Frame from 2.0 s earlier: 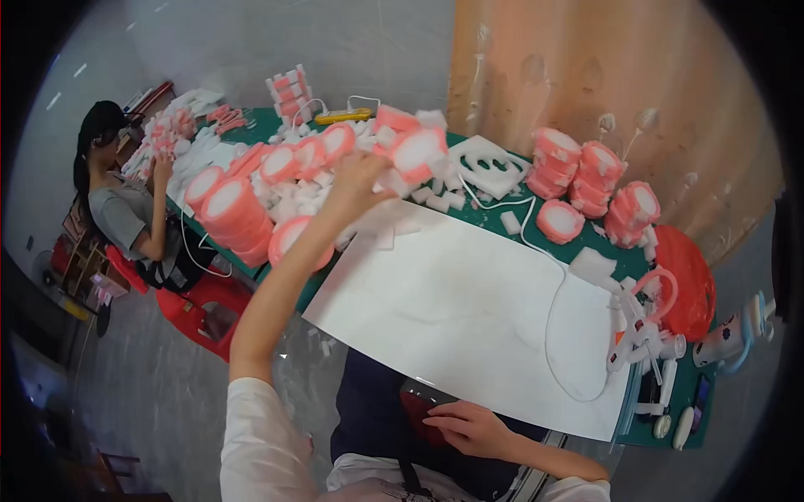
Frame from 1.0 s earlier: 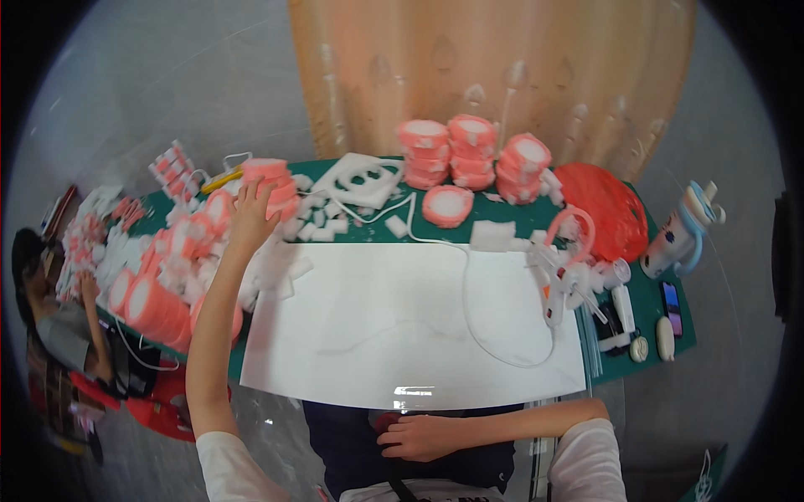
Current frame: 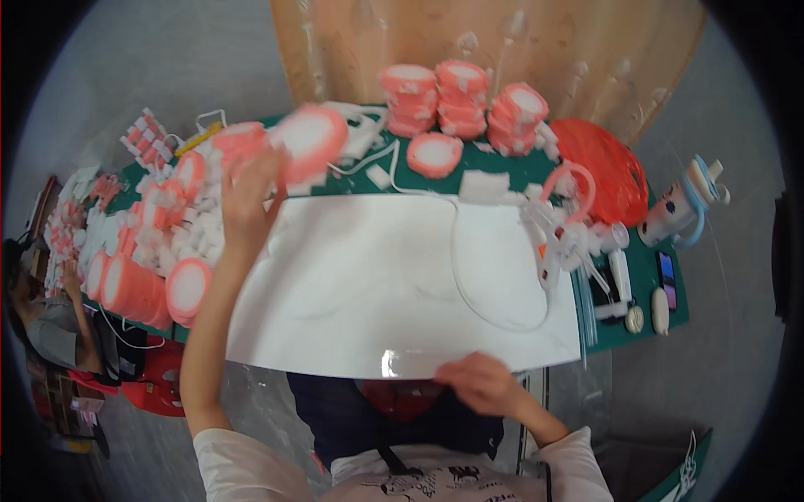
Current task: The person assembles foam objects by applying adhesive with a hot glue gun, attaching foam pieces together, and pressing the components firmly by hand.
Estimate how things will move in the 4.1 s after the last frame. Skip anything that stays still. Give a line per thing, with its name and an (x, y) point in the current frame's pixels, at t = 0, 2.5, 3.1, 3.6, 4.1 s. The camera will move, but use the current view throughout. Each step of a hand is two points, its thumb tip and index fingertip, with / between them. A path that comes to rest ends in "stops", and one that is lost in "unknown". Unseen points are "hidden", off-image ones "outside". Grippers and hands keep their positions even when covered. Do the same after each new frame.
pink-rimmed round foam disc: (308, 141) (370, 270) stops
left hand: (277, 183)/(284, 155) (365, 274)/(349, 249) (368, 278)/(353, 253) (365, 284)/(350, 256) (359, 279)/(345, 254)

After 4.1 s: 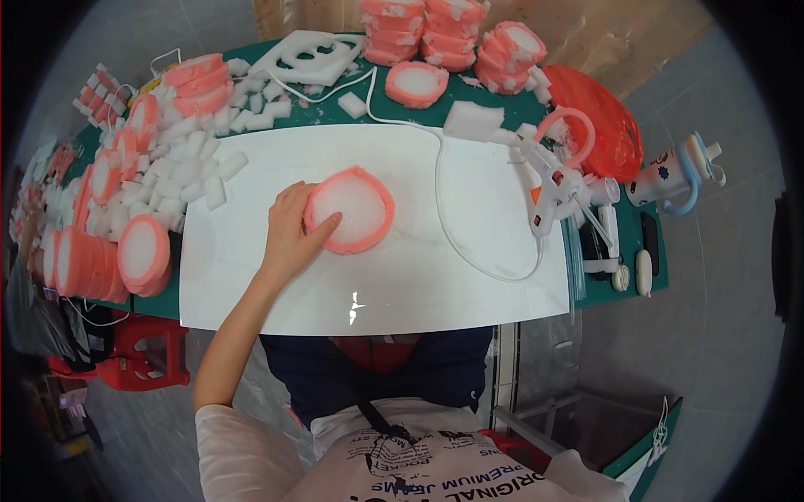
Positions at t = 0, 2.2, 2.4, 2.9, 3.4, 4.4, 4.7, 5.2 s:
pink-rimmed round foam disc: (349, 211) (346, 214) (353, 224) (348, 203) (345, 202) (358, 173) (361, 178) (337, 158)
white hot glue gun: (550, 184) (550, 184) (550, 184) (550, 184) (550, 184) (550, 184) (554, 186) (560, 104)
left hand: (336, 219)/(320, 191) (331, 225)/(319, 193) (340, 238)/(329, 186) (337, 217)/(327, 188) (337, 204)/(329, 177) (354, 176)/(353, 140) (357, 185)/(356, 152) (340, 177)/(327, 154)

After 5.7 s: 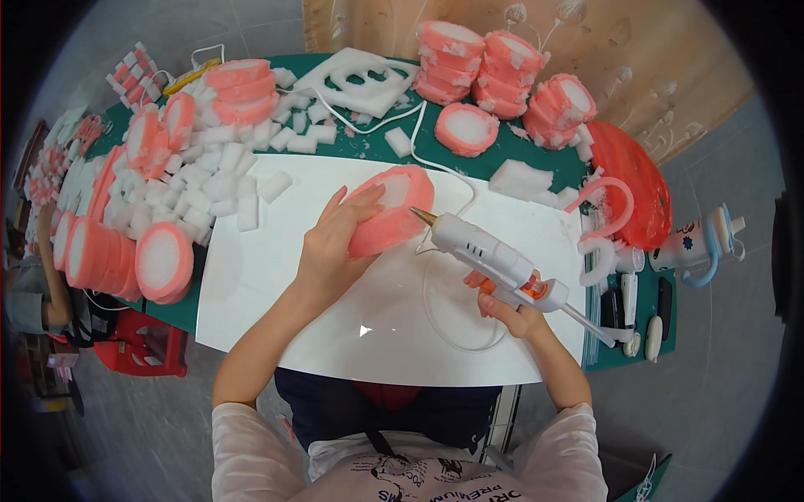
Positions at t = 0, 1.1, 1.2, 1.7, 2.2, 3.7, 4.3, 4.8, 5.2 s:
pink-rimmed round foam disc: (391, 210) (381, 204) (381, 205) (375, 203) (394, 219) (387, 219) (420, 209) (396, 203) (397, 209)
white hot glue gun: (492, 260) (497, 257) (490, 258) (585, 251) stops
white foam block: hidden hidden hidden hidden hidden (137, 183) (202, 142) outside (384, 19)
left hand: (385, 241)/(377, 208) (374, 233)/(365, 203) (374, 234)/(364, 203) (374, 221)/(358, 197) (393, 235)/(382, 209) (408, 220)/(398, 200) (420, 230)/(410, 201) (399, 219)/(385, 195) (400, 224)/(388, 201)
right hand: (481, 299)/(473, 272) (480, 307)/(485, 298) (480, 304)/(485, 295) (569, 286)/(568, 270) (572, 266)/(577, 258) (160, 139)/(169, 117) (195, 189)/(196, 167) outside (367, 10)/outside

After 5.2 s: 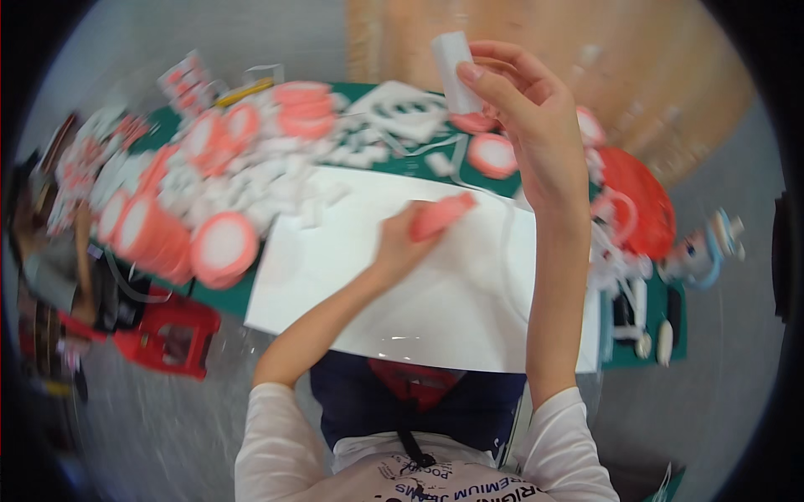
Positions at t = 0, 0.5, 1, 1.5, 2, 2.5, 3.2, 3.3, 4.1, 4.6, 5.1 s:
pink-rimmed round foam disc: (441, 216) (441, 203) (446, 201) (449, 183) (419, 198) (457, 245) (445, 247) (454, 248) (462, 250) (464, 253) (459, 259)
white foam block: (457, 73) (269, 147) (282, 145) stops
white foam block: hidden hidden (242, 163) (280, 59) (483, 109) (507, 264) (478, 238) (482, 244) (489, 242) (489, 246) (487, 256)
left hand: (444, 229)/(434, 209) (439, 217)/(429, 197) (447, 223)/(436, 194) (439, 215)/(433, 198) (421, 212)/(408, 194) (455, 260)/(445, 238) (456, 259)/(443, 241) (461, 263)/(448, 242) (466, 265)/(460, 241) (468, 268)/(461, 238) (462, 273)/(479, 238)
right hand: (458, 72)/(453, 51) (247, 187)/(249, 169) (247, 168)/(245, 153) (295, 59)/(292, 62) (482, 138)/(504, 116) (506, 283)/(522, 262) (479, 257)/(485, 233) (486, 260)/(489, 234) (494, 258)/(493, 234) (491, 259)/(489, 237) (487, 263)/(487, 242)

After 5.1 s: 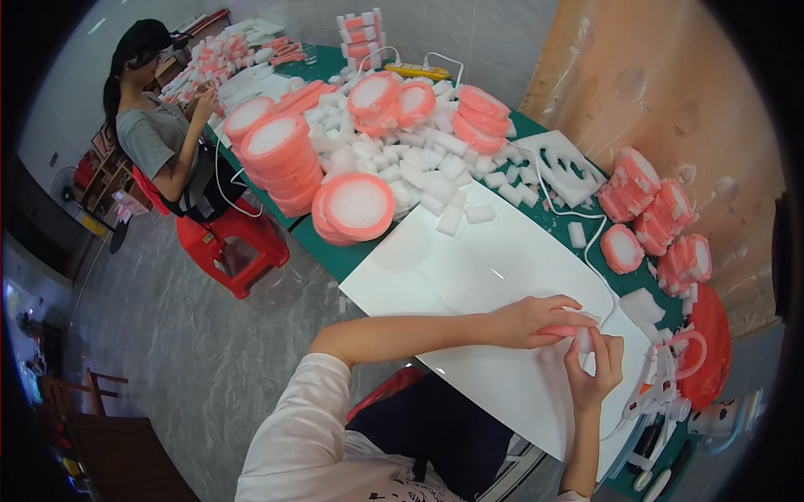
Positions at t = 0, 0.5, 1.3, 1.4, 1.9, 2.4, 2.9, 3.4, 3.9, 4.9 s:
white foam block: (585, 338) (579, 333) (576, 326) (574, 327) (574, 325) (578, 329) (576, 335) (571, 338) (577, 340) (571, 331)
cream oval case: (660, 483) (660, 483) (660, 483) (660, 483) (660, 483) (660, 483) (660, 483) (660, 483) (660, 483) (661, 466)
left hand: (557, 342)/(587, 319) (556, 336)/(584, 317) (549, 328)/(574, 303) (549, 329)/(575, 304) (551, 328)/(574, 302) (550, 334)/(576, 308) (551, 336)/(581, 315) (542, 337)/(573, 329) (547, 333)/(574, 325) (552, 336)/(578, 325)
right hand: (581, 344)/(593, 326) (574, 341)/(589, 323) (569, 336)/(586, 316) (568, 336)/(585, 317) (567, 334)/(586, 316) (579, 344)/(592, 321) (576, 352)/(587, 327) (566, 351)/(595, 336) (574, 377)/(599, 349) (667, 467)/(677, 470)

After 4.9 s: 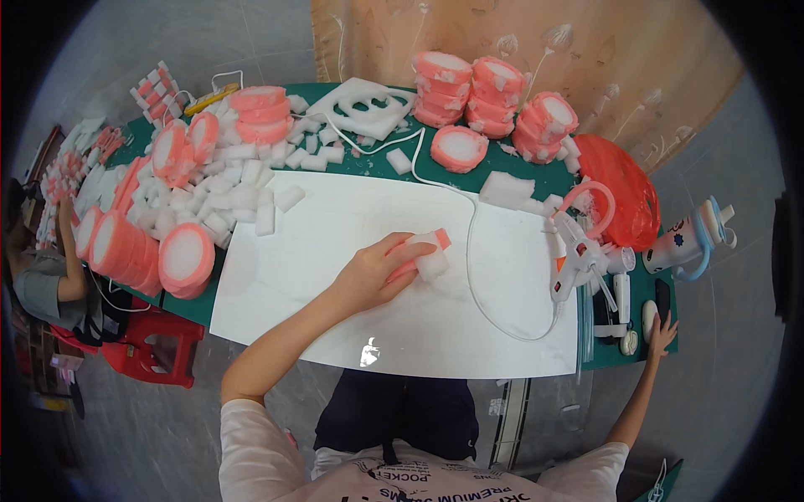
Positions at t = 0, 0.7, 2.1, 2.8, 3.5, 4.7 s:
right hand: (658, 315)/(671, 312) (665, 328)/(676, 322) (663, 323)/(678, 328) (663, 322)/(676, 321) (663, 323)/(675, 320) (660, 323)/(670, 324)

